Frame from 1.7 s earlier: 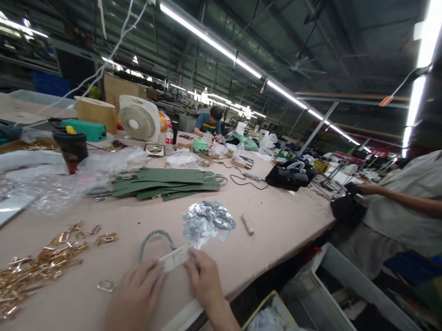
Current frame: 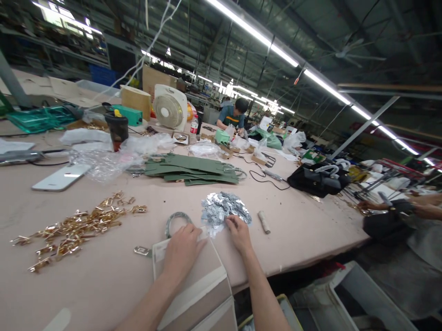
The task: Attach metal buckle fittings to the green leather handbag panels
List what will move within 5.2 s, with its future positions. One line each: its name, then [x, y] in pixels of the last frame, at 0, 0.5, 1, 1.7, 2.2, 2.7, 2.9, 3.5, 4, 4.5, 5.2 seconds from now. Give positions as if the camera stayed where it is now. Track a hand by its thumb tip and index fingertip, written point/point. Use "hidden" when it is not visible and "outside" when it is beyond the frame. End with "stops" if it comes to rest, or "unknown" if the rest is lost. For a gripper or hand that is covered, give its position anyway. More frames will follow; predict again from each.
beige-backed handbag panel with green handle: [195, 288] [195, 289] [195, 289] [197, 289] [193, 293] [188, 301] [186, 301] [179, 301] [179, 304] [178, 305] [187, 293]
small silver metal backing plate: [227, 219] [231, 216] [204, 233] [202, 236] stops
small silver metal backing plate: hidden hidden hidden hidden [237, 229] [231, 227] [201, 233] [166, 244] [161, 252] [162, 254] [162, 256]
left hand: [203, 239]/[201, 236] [204, 238]/[203, 238] [205, 240]/[202, 235] [205, 239]/[202, 233] [198, 246]/[201, 234] [161, 268]/[160, 252] [159, 268]/[159, 255] [156, 263]/[159, 260] [164, 269]/[159, 250] [163, 266]/[159, 250] [165, 264]/[160, 247]
right hand: [228, 220]/[226, 220] [232, 219]/[229, 216] [208, 233]/[205, 231] [230, 226]/[228, 222] [237, 231]/[239, 227] [228, 231]/[229, 226] [198, 240]/[197, 236] [166, 241]/[162, 240] [160, 255]/[158, 255] [156, 257]/[151, 258] [191, 244]/[187, 240]

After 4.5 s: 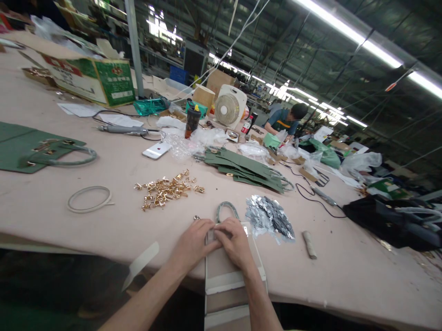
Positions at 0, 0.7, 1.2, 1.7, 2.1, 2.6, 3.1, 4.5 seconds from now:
beige-backed handbag panel with green handle: [232, 279] [234, 273] [238, 271] [237, 269] [239, 280] [237, 275] [236, 275] [241, 274]
small silver metal backing plate: hidden hidden hidden hidden [285, 227] [260, 228] [233, 230] hidden
left hand: [219, 241]/[217, 227] [220, 240]/[215, 225] [215, 239]/[212, 224] [214, 238]/[211, 224] [219, 241]/[221, 227] [235, 244]/[236, 227] [233, 244]/[234, 226] [239, 245]/[253, 235]
right hand: [217, 231]/[214, 231] [249, 233]/[245, 228] [299, 234]/[295, 229] [288, 224]/[286, 219] [282, 226]/[283, 224] [264, 232]/[258, 228] [235, 231]/[234, 235] [310, 245]/[313, 239]

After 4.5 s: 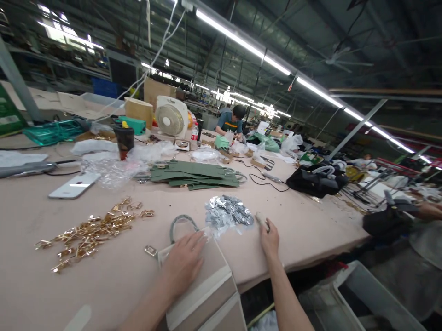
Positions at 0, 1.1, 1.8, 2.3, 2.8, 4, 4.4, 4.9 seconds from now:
small gray cylindrical pressing tool: [262, 222] [219, 236] [213, 228] [209, 228] [210, 233] [206, 244] [201, 244] [196, 234]
left hand: [197, 257]/[208, 241] [205, 254]/[208, 240] [202, 255]/[205, 246] [202, 254]/[204, 246] [202, 255]/[203, 244] [187, 249]/[191, 245] [187, 251]/[191, 247] [186, 254]/[189, 244]
right hand: [263, 226]/[265, 220] [230, 219]/[224, 230] [218, 207]/[214, 219] [207, 209]/[208, 223] [213, 215]/[212, 228] [219, 228]/[211, 242] [208, 228]/[201, 242] [188, 224]/[188, 240]

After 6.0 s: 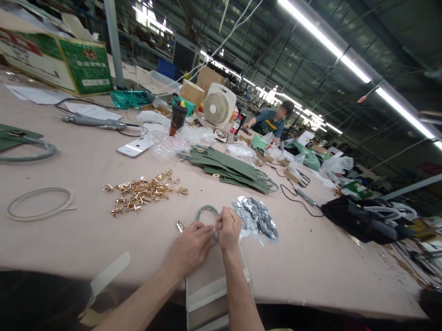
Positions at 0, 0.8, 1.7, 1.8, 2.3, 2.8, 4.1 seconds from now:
small gray cylindrical pressing tool: [221, 229] [225, 231] [224, 243] [223, 243] [223, 235] [219, 231] [228, 248]
left hand: [213, 241]/[218, 237] [216, 242]/[220, 237] [220, 249]/[220, 242] [219, 248]/[219, 242] [216, 244]/[219, 237] [216, 244]/[218, 240] [205, 260]/[208, 232]
right hand: [225, 208]/[220, 223] [239, 219]/[232, 233] [238, 234]/[229, 247] [236, 233]/[228, 246] [234, 216]/[228, 231] [222, 216]/[218, 232] [244, 234]/[235, 249]

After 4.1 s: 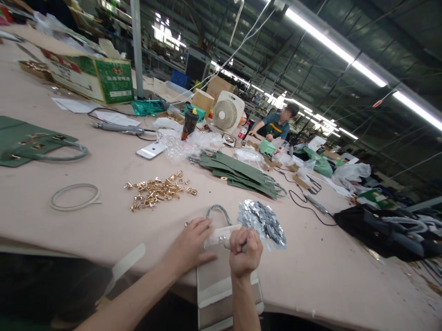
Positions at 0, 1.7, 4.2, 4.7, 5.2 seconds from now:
beige-backed handbag panel with green handle: [225, 283] [225, 281] [225, 266] [217, 271] [219, 276]
small gray cylindrical pressing tool: [235, 245] [209, 228] hidden hidden [318, 283]
left hand: [212, 257]/[216, 230] [205, 251]/[211, 226] [208, 256]/[207, 229] [199, 250]/[201, 224] [76, 273]/[76, 268]
right hand: [250, 232]/[242, 246] [214, 212]/[208, 226] unknown

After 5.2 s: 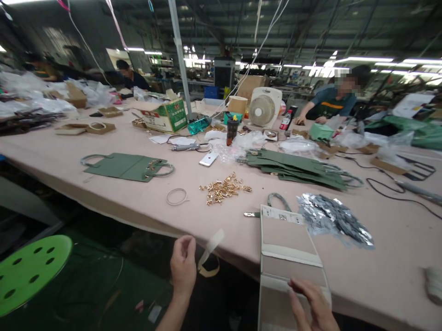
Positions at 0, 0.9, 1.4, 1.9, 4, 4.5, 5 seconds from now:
long cream tape strip: [210, 248] [210, 244] [210, 245] [212, 244] [116, 270] [93, 281] [207, 232]
left hand: [194, 240]/[191, 238] [206, 238]/[206, 229] [206, 241]/[203, 242] [215, 241]/[210, 244] outside outside [232, 235]/[234, 219]
right hand: [285, 291]/[284, 278] [224, 235]/[221, 231] [228, 230]/[222, 229] [230, 231]/[223, 230] unknown

